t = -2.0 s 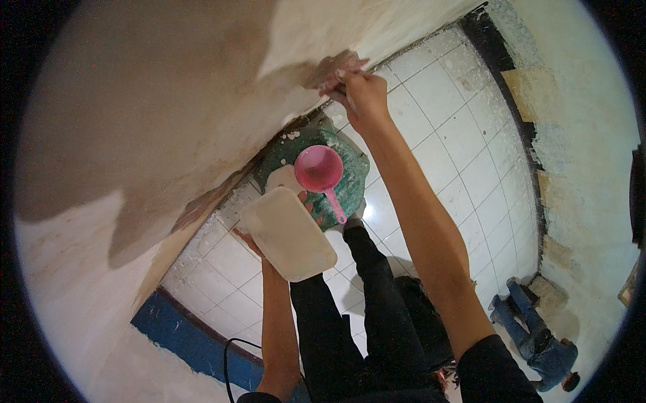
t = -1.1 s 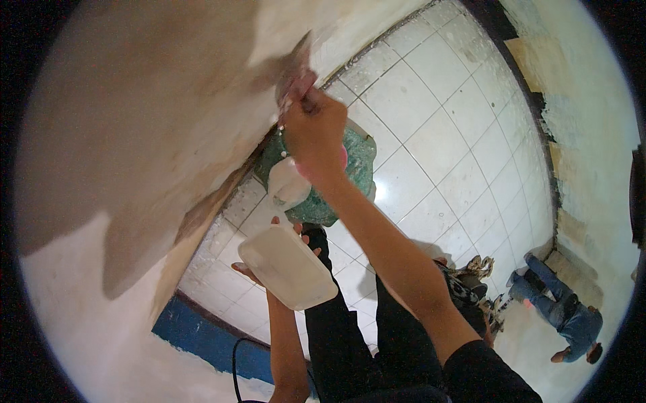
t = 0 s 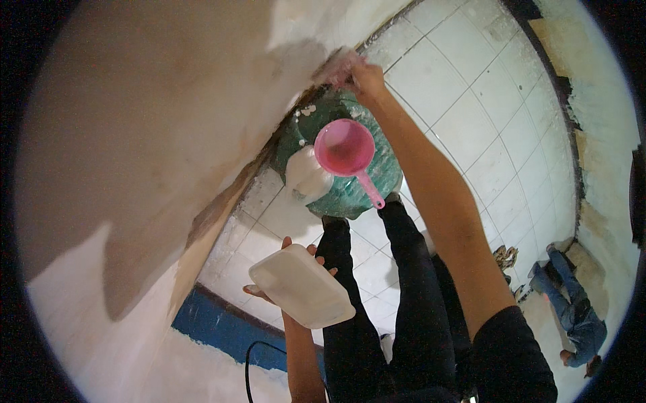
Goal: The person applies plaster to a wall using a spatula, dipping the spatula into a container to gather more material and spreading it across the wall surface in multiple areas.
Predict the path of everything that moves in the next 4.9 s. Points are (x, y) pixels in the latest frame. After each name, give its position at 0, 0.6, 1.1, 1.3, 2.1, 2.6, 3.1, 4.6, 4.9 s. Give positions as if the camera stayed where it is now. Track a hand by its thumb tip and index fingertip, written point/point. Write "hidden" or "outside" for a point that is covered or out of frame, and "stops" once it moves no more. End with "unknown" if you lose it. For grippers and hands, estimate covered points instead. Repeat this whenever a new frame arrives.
pink plastic spatula: (340, 69) (372, 34) (297, 64) (330, 55) (431, 177) (411, 172) (422, 157) (418, 7) (376, 26)
white rectangular plaster container: (302, 286) (310, 281) (306, 289) (307, 287) (340, 190) (398, 172) (414, 160) (348, 205) (343, 230)
left hand: (243, 292)/(283, 240) (250, 285)/(294, 234) (248, 296)/(287, 244) (248, 292)/(288, 240) (271, 195)/(302, 146) (340, 166)/(374, 120) (372, 155)/(398, 103) (290, 216)/(326, 169) (282, 242)/(318, 181)
right hand: (345, 64)/(342, 67) (400, 40)/(385, 36) (294, 69)/(288, 68) (359, 71)/(343, 60) (471, 197)/(474, 177) (436, 170)/(438, 168) (447, 149)/(439, 145) (440, 16)/(424, 9) (381, 18)/(377, 21)

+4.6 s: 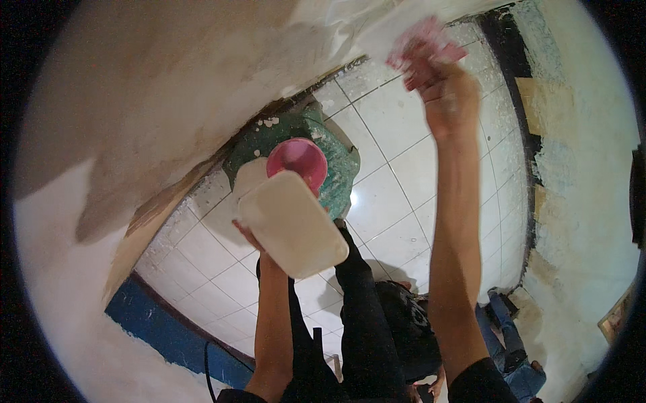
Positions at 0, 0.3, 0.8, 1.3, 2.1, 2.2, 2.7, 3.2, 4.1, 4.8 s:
pink plastic spatula: (416, 45) (368, 53) (377, 34) (390, 6) outside outside (390, 31) (463, 7) (369, 52) (392, 50)
white rectangular plaster container: (293, 225) (283, 249) (300, 252) (292, 264) (288, 276) (287, 282) (285, 281) (284, 283) (293, 273) (259, 291)
left hand: (233, 223)/(279, 184) (220, 249)/(267, 195) (234, 249)/(287, 196) (225, 264)/(276, 206) (219, 279)/(267, 219) (217, 287)/(266, 225) (217, 282)/(267, 222) (214, 285)/(265, 223) (233, 278)/(272, 226) (192, 291)/(239, 234)
right hand: (435, 59)/(422, 49) (376, 47)/(371, 48) (485, 13)/(461, 2) outside outside outside (399, 31)/(392, 30) (499, 37)/(487, 25) (378, 48)/(369, 48) (392, 62)/(385, 56)

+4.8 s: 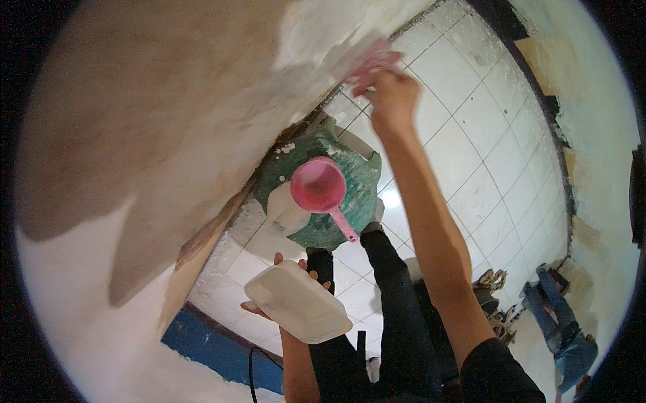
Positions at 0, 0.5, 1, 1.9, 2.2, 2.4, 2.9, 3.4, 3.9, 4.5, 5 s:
pink plastic spatula: (367, 63) (353, 70) (274, 53) (306, 30) (277, 113) (378, 65) (294, 70) (234, 120) (387, 71) outside (534, 185)
white rectangular plaster container: (298, 301) (275, 314) (279, 322) (277, 324) (275, 319) (286, 314) (285, 314) (272, 317) (280, 317) (385, 252) (462, 179)
left hand: (240, 308)/(274, 255) (212, 312)/(252, 262) (214, 326)/(251, 269) (216, 326)/(252, 276) (216, 323)/(250, 273) (223, 315)/(264, 263) (225, 317)/(263, 264) (214, 319)/(249, 271) (220, 320)/(255, 269) (301, 265)/(359, 186) (384, 194)/(448, 97)
right hand: (371, 75)/(364, 71) (365, 85)/(348, 85) (295, 88)/(279, 92) (277, 67)/(287, 46) (295, 142)/(287, 143) (380, 63)/(371, 74) (317, 106)/(304, 97) (233, 142)/(227, 147) (392, 76)/(385, 73) outside (566, 202)/(564, 192)

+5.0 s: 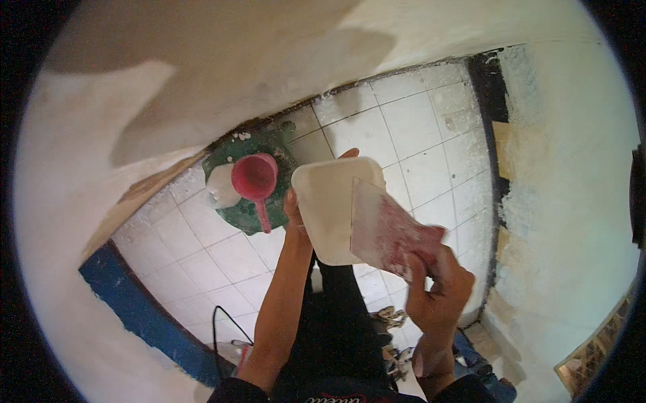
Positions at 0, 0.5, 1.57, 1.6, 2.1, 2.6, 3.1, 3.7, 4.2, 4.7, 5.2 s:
pink plastic spatula: (389, 232) (385, 207) (395, 183) (401, 186) (411, 173) (414, 166) (418, 87) (437, 18) (399, 72) (439, 24) (468, 49)
white rectangular plaster container: (338, 210) (380, 206) hidden hidden hidden (400, 164) (356, 154) (342, 205) (312, 227) (323, 234) (307, 246)
left hand: (277, 200)/(358, 150) (337, 188)/(376, 154) unknown
right hand: (414, 254)/(416, 246) (407, 212)/(411, 217) (421, 204)/(420, 199) (421, 202)/(419, 197) (426, 175)/(425, 176) (434, 164)/(426, 161) (438, 97)/(424, 94) (458, 11)/(443, 8) (407, 75)/(403, 71) (463, 26)/(445, 21) (489, 71)/(475, 55)

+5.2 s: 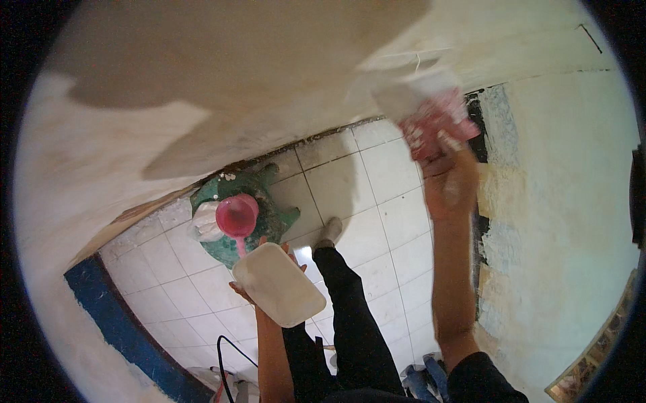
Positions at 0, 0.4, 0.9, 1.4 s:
pink plastic spatula: (428, 113) (356, 111) (418, 73) (355, 139)
white rectangular plaster container: (279, 284) (274, 290) (272, 293) (262, 308)
left hand: (226, 289)/(261, 242) (225, 295)/(256, 249) (221, 298)/(257, 248) (218, 309)/(246, 271)
right hand: (446, 135)/(436, 118) (360, 110)/(356, 108) (456, 73)/(429, 57) (364, 148)/(360, 141)

